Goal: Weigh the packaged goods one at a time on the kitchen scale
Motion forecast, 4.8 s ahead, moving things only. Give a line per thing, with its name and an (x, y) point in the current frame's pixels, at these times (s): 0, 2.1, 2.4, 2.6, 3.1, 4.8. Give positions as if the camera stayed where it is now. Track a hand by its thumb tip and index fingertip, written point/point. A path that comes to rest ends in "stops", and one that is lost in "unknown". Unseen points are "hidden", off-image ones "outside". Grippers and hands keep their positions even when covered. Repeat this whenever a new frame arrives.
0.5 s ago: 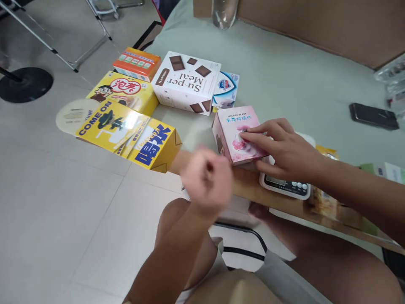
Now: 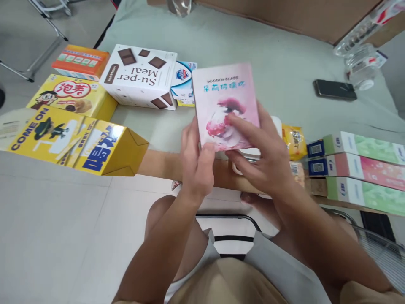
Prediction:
pink carton: (226, 107) hidden outside outside hidden outside

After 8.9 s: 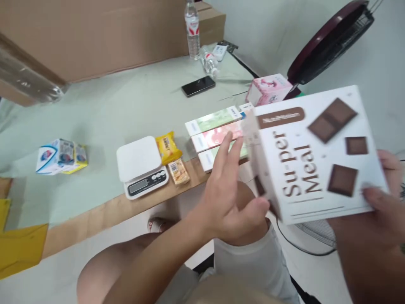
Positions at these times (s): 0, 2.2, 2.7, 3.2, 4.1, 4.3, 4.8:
white Super Meal box: (313, 156) (287, 113) (295, 114) hidden hidden hidden hidden
white and blue soap box: (52, 156) (52, 156) (52, 156) (52, 156) (35, 157) (105, 157) (135, 164)
left hand: (264, 196)/(247, 135) (259, 124)/(259, 122) (294, 118)/(293, 115) (68, 185)/(58, 212) outside/(39, 165) (87, 189)/(109, 164) (113, 183)/(111, 169)

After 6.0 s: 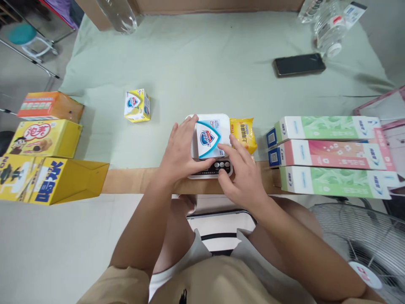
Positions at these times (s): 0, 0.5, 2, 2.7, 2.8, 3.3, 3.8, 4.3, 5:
white and blue soap box: (210, 139) (209, 136) (271, 108) (267, 118) stops
yellow soap box: (137, 106) (137, 106) (137, 106) (137, 106) (137, 106) (139, 106) (161, 134) (172, 122) (214, 130)
left hand: (214, 160)/(200, 117) (218, 157)/(199, 118) (272, 113)/(280, 111) (265, 78)/(268, 77) (228, 71)/(232, 70) (148, 119)/(132, 105) (153, 138)/(155, 137) (159, 137)/(167, 121) (208, 133)/(208, 129)
right hand: (222, 169)/(216, 147) (218, 159)/(207, 140) (302, 134)/(296, 118) (318, 134)/(313, 108) (307, 136)/(299, 109) (190, 158)/(190, 143) (167, 160)/(169, 142) (168, 157)/(170, 127) (212, 157)/(212, 134)

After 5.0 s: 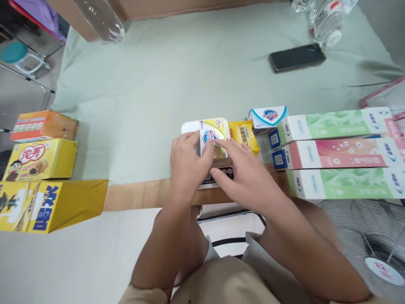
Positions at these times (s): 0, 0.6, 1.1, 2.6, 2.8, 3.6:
yellow soap box: (214, 137) (271, 99) (280, 106) hidden hidden (282, 102)
tall yellow COME ON box: (51, 205) (51, 205) (51, 205) (54, 205) (60, 203) (199, 148)
left hand: (208, 140)/(207, 136) (262, 95)/(273, 89) (278, 103)/(284, 103) outside outside (178, 187)/(167, 144)
right hand: (214, 167)/(212, 141) (334, 109)/(323, 101) (304, 123)/(298, 114) (65, 243)/(46, 199) (76, 234)/(51, 204) unknown

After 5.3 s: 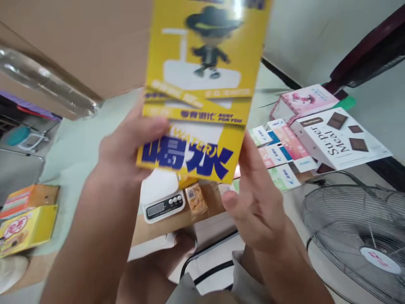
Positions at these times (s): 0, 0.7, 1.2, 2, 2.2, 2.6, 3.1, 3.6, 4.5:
tall yellow COME ON box: (202, 89) (244, 104) (250, 107) (254, 109) stops
yellow cream puff box: (27, 230) (27, 230) (27, 230) (27, 230) (27, 230) (27, 230) (27, 230) (39, 235) (168, 179)
left hand: (168, 96)/(143, 57) (234, 97)/(241, 91) (246, 106)/(246, 92) (252, 87)/(249, 89) (210, 90)/(197, 92) (108, 234)/(84, 255) outside/(8, 269) outside/(9, 264) (140, 191)/(146, 180)

